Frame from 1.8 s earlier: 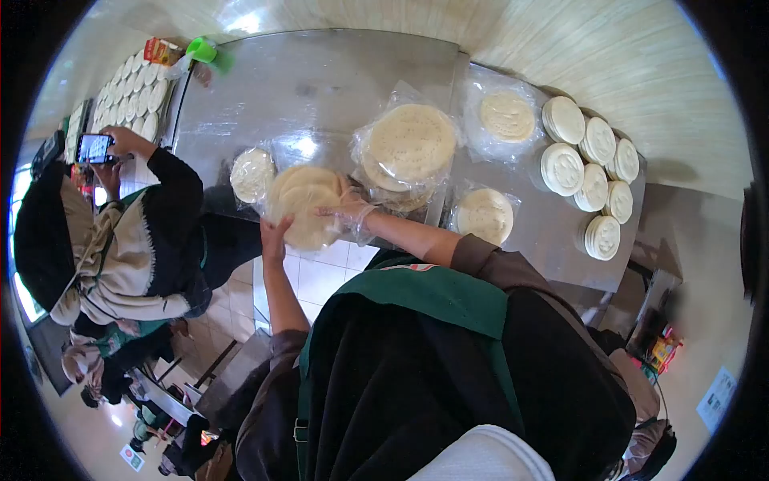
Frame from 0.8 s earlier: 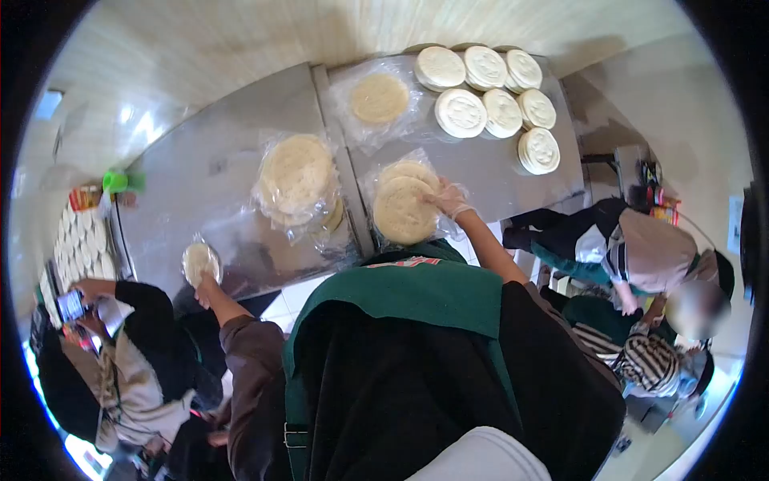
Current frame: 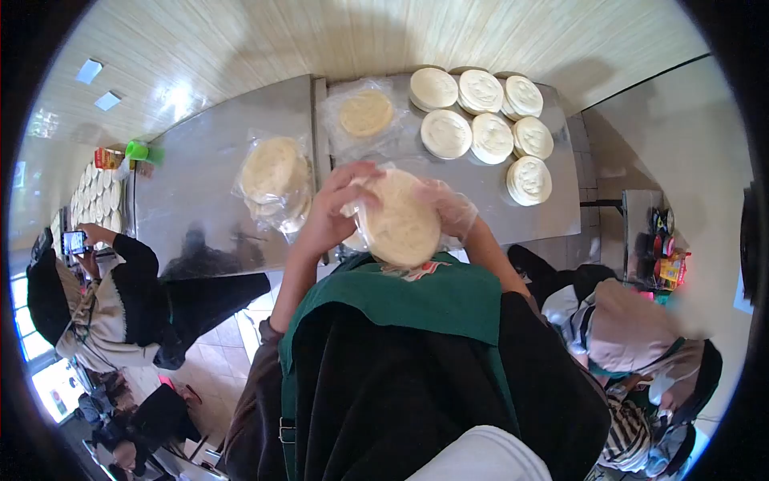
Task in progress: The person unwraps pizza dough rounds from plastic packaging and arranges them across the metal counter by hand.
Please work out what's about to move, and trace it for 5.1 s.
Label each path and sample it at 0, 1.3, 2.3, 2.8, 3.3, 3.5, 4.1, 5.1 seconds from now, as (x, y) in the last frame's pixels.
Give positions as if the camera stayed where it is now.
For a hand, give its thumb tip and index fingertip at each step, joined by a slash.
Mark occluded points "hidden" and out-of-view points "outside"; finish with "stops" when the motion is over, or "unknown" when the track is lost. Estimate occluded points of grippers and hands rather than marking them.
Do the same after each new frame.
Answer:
pizza dough round: (399, 219) (460, 221) (478, 245) (470, 252) (497, 249) (498, 246) (498, 234) (497, 226)
clear plastic wrapper: (390, 216) (459, 216) (483, 243) (477, 250) (502, 249) (504, 247) (506, 235) (512, 225)
left hand: (369, 207)/(379, 193) (422, 168)/(423, 156) (452, 202)/(450, 196) (445, 199)/(445, 193) (464, 206)/(467, 197) (467, 202)/(471, 196) (475, 193)/(473, 190) (469, 193)/(472, 175)
right hand: (418, 180)/(400, 181) (484, 199)/(481, 186) (516, 219)/(499, 216) (511, 218)/(498, 213) (536, 223)/(522, 219) (538, 222)/(523, 220) (543, 210)/(525, 208) (565, 224)/(546, 211)

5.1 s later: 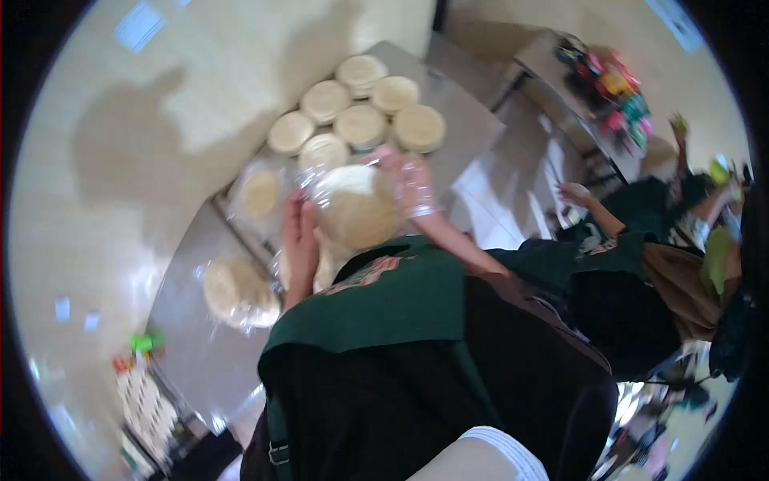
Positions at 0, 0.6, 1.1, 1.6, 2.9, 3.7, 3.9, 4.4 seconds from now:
pizza dough round: (357, 207) (350, 197) (364, 176) (360, 191) (325, 248) (379, 168) stops
pizza dough round: hidden hidden hidden hidden hidden hidden (301, 256) (252, 235)
clear plastic wrapper: (345, 201) (340, 190) (360, 176) (348, 191) (310, 245) (213, 288) (208, 300) hidden
clear plastic wrapper: hidden hidden hidden hidden hidden hidden (301, 256) (259, 241)
left hand: (308, 206)/(304, 192) (307, 205)/(283, 186) (326, 218)/(325, 210) (319, 201)/(309, 197) (273, 233)/(287, 231) (214, 303)/(207, 296) (218, 301)/(212, 296) (240, 272)/(260, 272)
right hand: (395, 156)/(373, 162) (385, 140)/(366, 154) (407, 130)/(392, 143) (389, 138)/(382, 153) (315, 236)/(311, 204) (307, 219)/(317, 215) (295, 243)/(304, 234) (279, 268)/(266, 268)

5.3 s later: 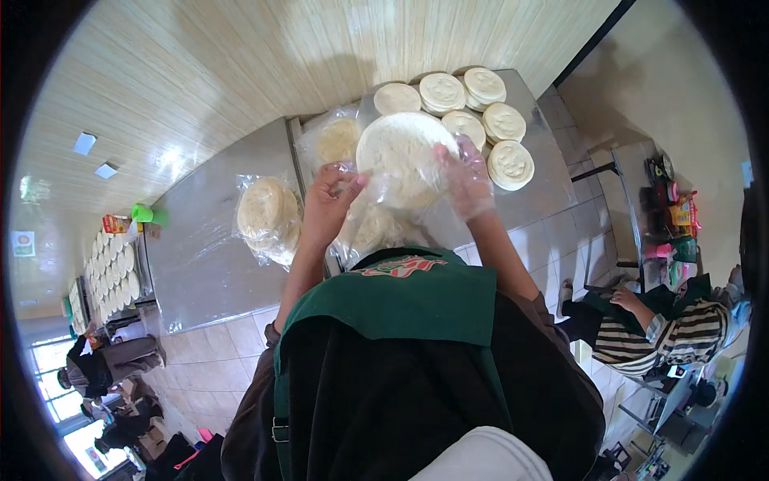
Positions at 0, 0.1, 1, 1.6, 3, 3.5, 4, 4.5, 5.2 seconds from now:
pizza dough round: (406, 159) (408, 165) (439, 154) (445, 182) (404, 178) (387, 177) (403, 177) (373, 217) (372, 196)
clear plastic wrapper: (399, 168) (401, 163) (427, 148) (429, 178) (393, 174) (383, 176) (392, 177) (376, 209) (358, 199)
left hand: (361, 182)/(360, 179) (358, 179)/(358, 176) (390, 163)/(377, 173) (396, 172)/(392, 166) (340, 155)/(334, 153) (356, 169)/(346, 166) (342, 168)/(337, 171) (375, 182)/(364, 191) (323, 174)/(343, 180)
right hand: (444, 140)/(441, 136) (462, 142)/(447, 138) (492, 144)/(467, 138) (459, 133)/(448, 143) (449, 130)/(435, 139) (438, 135)/(423, 147) (451, 125)/(438, 139) (376, 197)/(380, 179) (392, 174)/(391, 162)

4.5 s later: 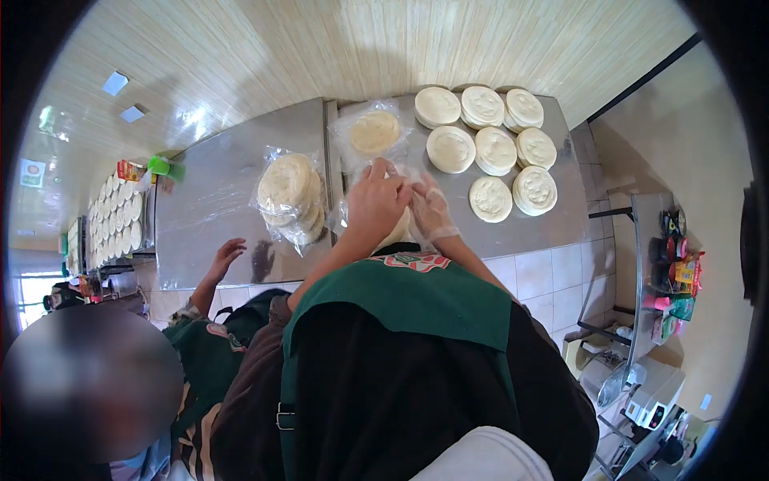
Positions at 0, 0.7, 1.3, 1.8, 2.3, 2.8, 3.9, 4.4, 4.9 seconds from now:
pizza dough round: (402, 219) (411, 198) (492, 197) stops
pizza dough round: hidden hidden hidden hidden (381, 213) (384, 195) (396, 205) (399, 197) (405, 176)
clear plastic wrapper: (402, 210) (391, 198) (362, 195) (367, 189) (324, 204) (310, 195) (311, 145) (323, 130) hidden
clear plastic wrapper: hidden hidden hidden hidden (381, 213) (382, 195) (389, 204) (395, 194) (396, 174)
left hand: (411, 184)/(397, 191) (362, 167)/(379, 176) (320, 182)/(329, 183) (372, 199)/(368, 180) (301, 210)/(305, 201) (317, 207)/(314, 205) (336, 176)/(335, 167) (352, 165)/(348, 162) (347, 159)/(342, 156)
right hand: (404, 198)/(410, 180) (431, 181)/(430, 168) (502, 199)/(501, 203) (385, 194)/(389, 189) (397, 200)/(412, 187) (394, 199)/(399, 189) (420, 148)/(411, 159) (425, 146)/(418, 158) (445, 138)/(435, 146)

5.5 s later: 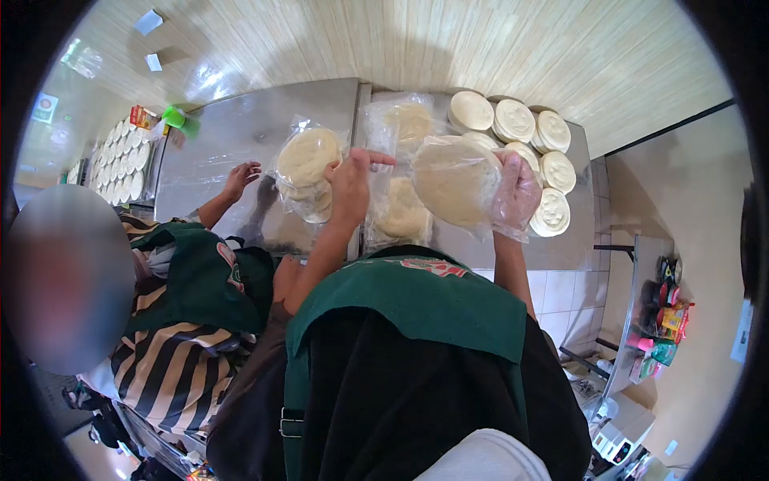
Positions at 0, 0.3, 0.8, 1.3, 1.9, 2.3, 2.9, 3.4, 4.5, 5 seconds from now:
pizza dough round: (455, 180) (459, 183) (468, 178) (436, 199) (408, 213) (456, 192) (413, 218) (466, 183) (501, 149) (501, 149)
clear plastic wrapper: (447, 180) (449, 179) (455, 180) (425, 196) (409, 209) (434, 198) (404, 222) (354, 181) (385, 181) (355, 138)
left hand: (391, 164)/(390, 170) (403, 176)/(394, 175) (394, 186)/(391, 187) (382, 191)/(382, 195) (398, 196)/(391, 196) (386, 214)/(384, 203) (363, 220)/(376, 200) (305, 175)/(326, 179) (355, 174)/(365, 172) (348, 127)/(346, 125)
right hand: (514, 155)/(494, 157) (513, 162)/(499, 162) (513, 146)/(501, 150) (474, 159)/(464, 166) (410, 206)/(415, 183) (465, 204)/(492, 181) (437, 214)/(440, 184) (477, 197)/(480, 182) (402, 145)/(404, 146) (418, 181)/(433, 168)

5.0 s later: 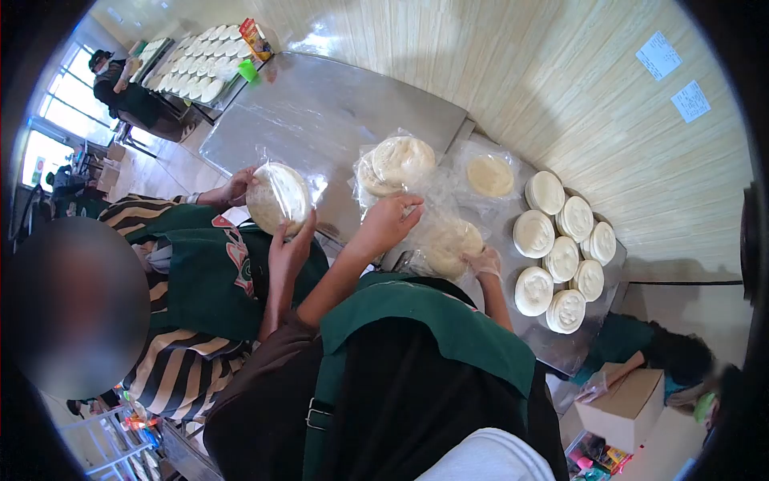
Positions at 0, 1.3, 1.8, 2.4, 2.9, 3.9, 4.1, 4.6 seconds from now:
pizza dough round: (457, 242) (486, 208) (510, 209) (525, 246) (502, 303) (511, 304) (509, 305) (509, 297)
left hand: (422, 211)/(421, 202) (460, 182)/(460, 188) (462, 201)/(461, 199) (471, 233)/(474, 226) (497, 258)/(489, 243) (495, 277)/(483, 264) (501, 285)/(488, 269) (498, 271)/(489, 255)
right hand: (462, 256)/(480, 247) (521, 190)/(522, 182) (554, 233)/(543, 217) (571, 276)/(560, 254) (558, 295)/(535, 285) (566, 307)/(545, 295) (565, 306)/(542, 294) (561, 299)/(539, 286)

